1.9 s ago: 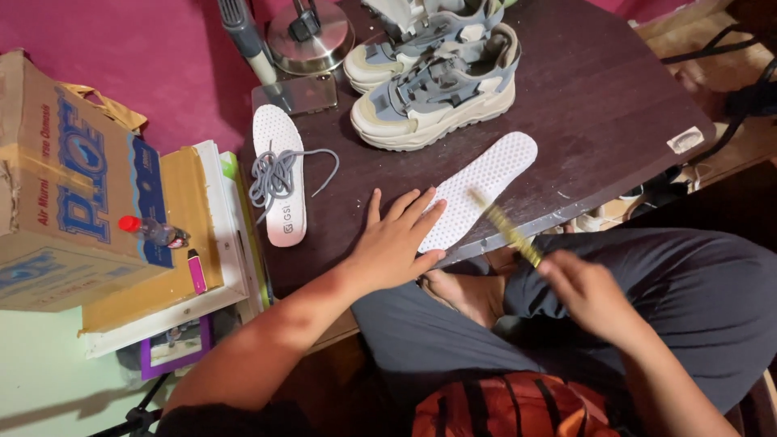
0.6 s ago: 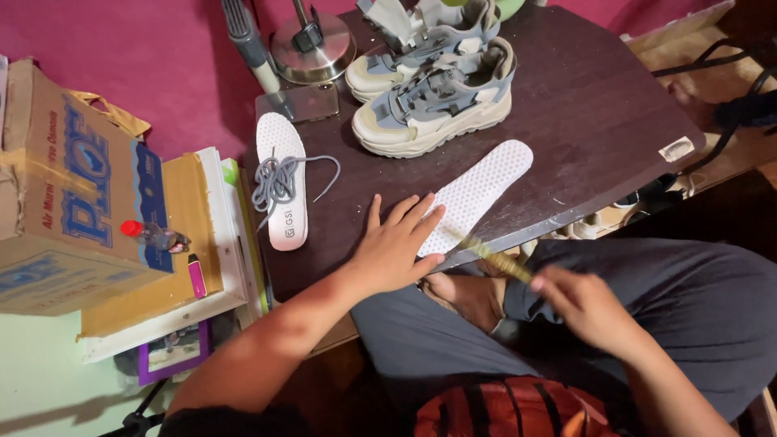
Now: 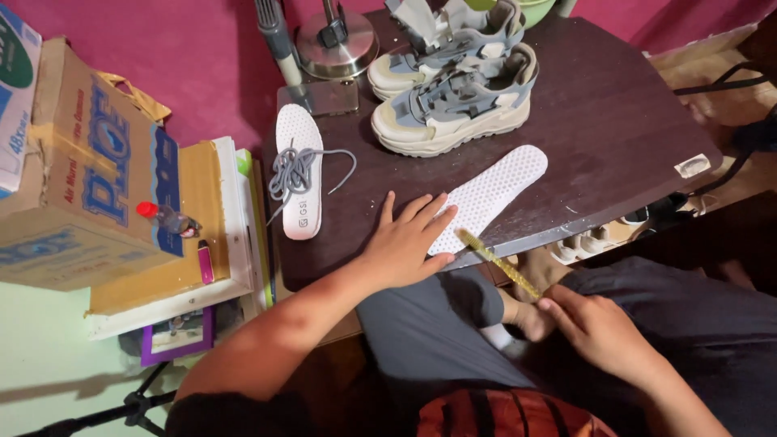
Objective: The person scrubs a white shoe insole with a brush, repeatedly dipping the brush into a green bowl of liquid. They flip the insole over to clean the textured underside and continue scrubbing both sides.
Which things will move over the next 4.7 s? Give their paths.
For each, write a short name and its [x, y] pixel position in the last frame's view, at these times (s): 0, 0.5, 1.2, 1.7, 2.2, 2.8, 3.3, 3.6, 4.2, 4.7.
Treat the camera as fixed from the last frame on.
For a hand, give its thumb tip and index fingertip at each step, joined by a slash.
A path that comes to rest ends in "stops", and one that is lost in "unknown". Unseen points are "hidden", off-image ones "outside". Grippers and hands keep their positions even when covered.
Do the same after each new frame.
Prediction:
yellow toothbrush: [500, 265] [500, 256] [498, 259] [495, 266] [490, 273] [516, 244] [513, 261] [485, 276] [512, 258] [511, 241]
right hand: [543, 307]/[560, 319] [545, 291]/[543, 305] [542, 299]/[538, 313] [536, 302]/[546, 325] [538, 307]/[540, 326] [550, 289]/[548, 298] [538, 295]/[536, 310] [532, 308]/[525, 322] [544, 285]/[535, 300] [548, 282]/[543, 300]

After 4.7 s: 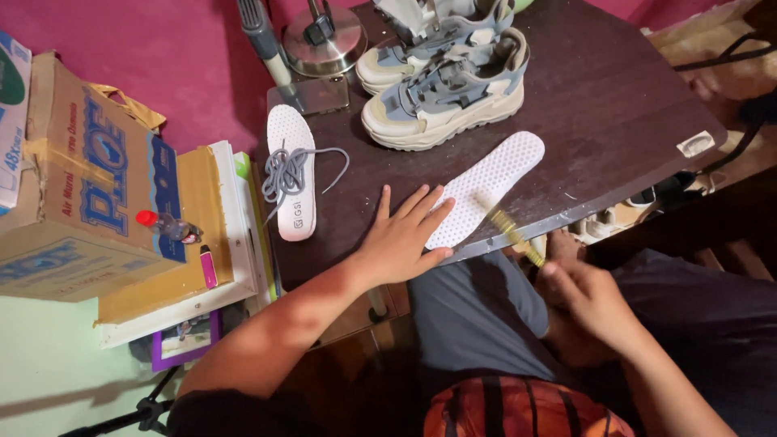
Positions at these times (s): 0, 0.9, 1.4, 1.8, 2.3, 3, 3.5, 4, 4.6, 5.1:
yellow toothbrush: [510, 231] [487, 259] [508, 238] [512, 225] [513, 250] [513, 251] [491, 254] [500, 225] [496, 220] [488, 235]
right hand: [549, 270]/[545, 289] [540, 283]/[533, 293] [548, 276]/[544, 278] [553, 266]/[549, 262] [543, 278]/[541, 287] [544, 280]/[537, 283] [544, 277]/[536, 274] [550, 259]/[553, 265] [542, 250]/[541, 249] [529, 258]/[527, 263]

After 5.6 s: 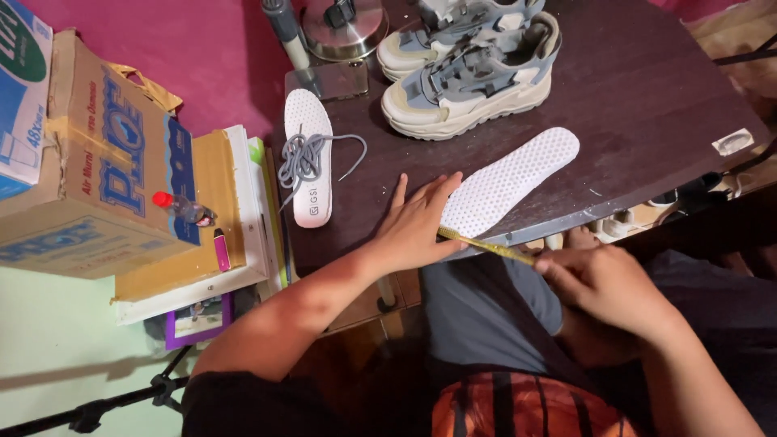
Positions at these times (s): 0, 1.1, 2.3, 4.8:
yellow toothbrush: [490, 248] [507, 250] [542, 206] [540, 201]
right hand: [540, 267]/[544, 282] [568, 271]/[562, 284] [588, 247]/[587, 243] [596, 236]/[583, 244]

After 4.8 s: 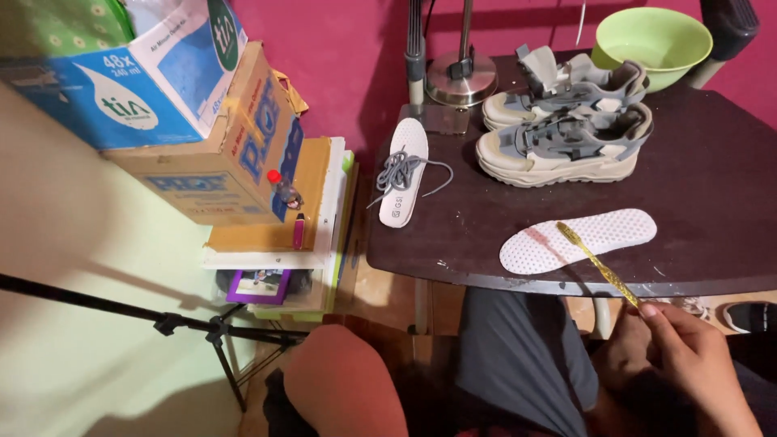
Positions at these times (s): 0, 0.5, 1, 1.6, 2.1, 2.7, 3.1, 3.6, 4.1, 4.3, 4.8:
yellow toothbrush: [600, 265] [597, 268] [611, 261] [586, 261] [569, 293] [588, 256] [586, 276] [583, 267] [571, 281] [582, 283] [611, 264]
right hand: [649, 310]/[634, 317] [647, 314]/[636, 323] [662, 306]/[653, 312] [619, 309]/[620, 307] [607, 319]/[613, 320] [611, 300]/[621, 313] [618, 309]/[624, 309] [615, 307]/[624, 309] [629, 312]/[625, 311] [643, 318]/[638, 318] [651, 323]/[647, 319]

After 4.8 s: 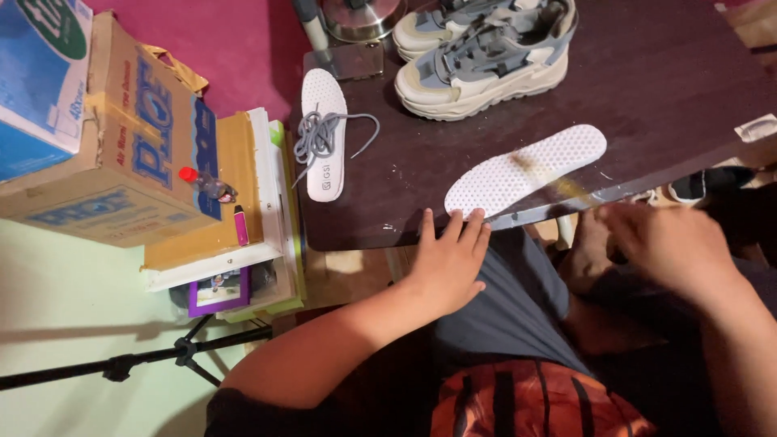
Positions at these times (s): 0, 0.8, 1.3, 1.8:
yellow toothbrush: [560, 183] [526, 217] [546, 186] [540, 197]
right hand: [607, 235]/[603, 230] [585, 236]/[583, 239] [576, 227]/[581, 244] [589, 228]/[589, 231]

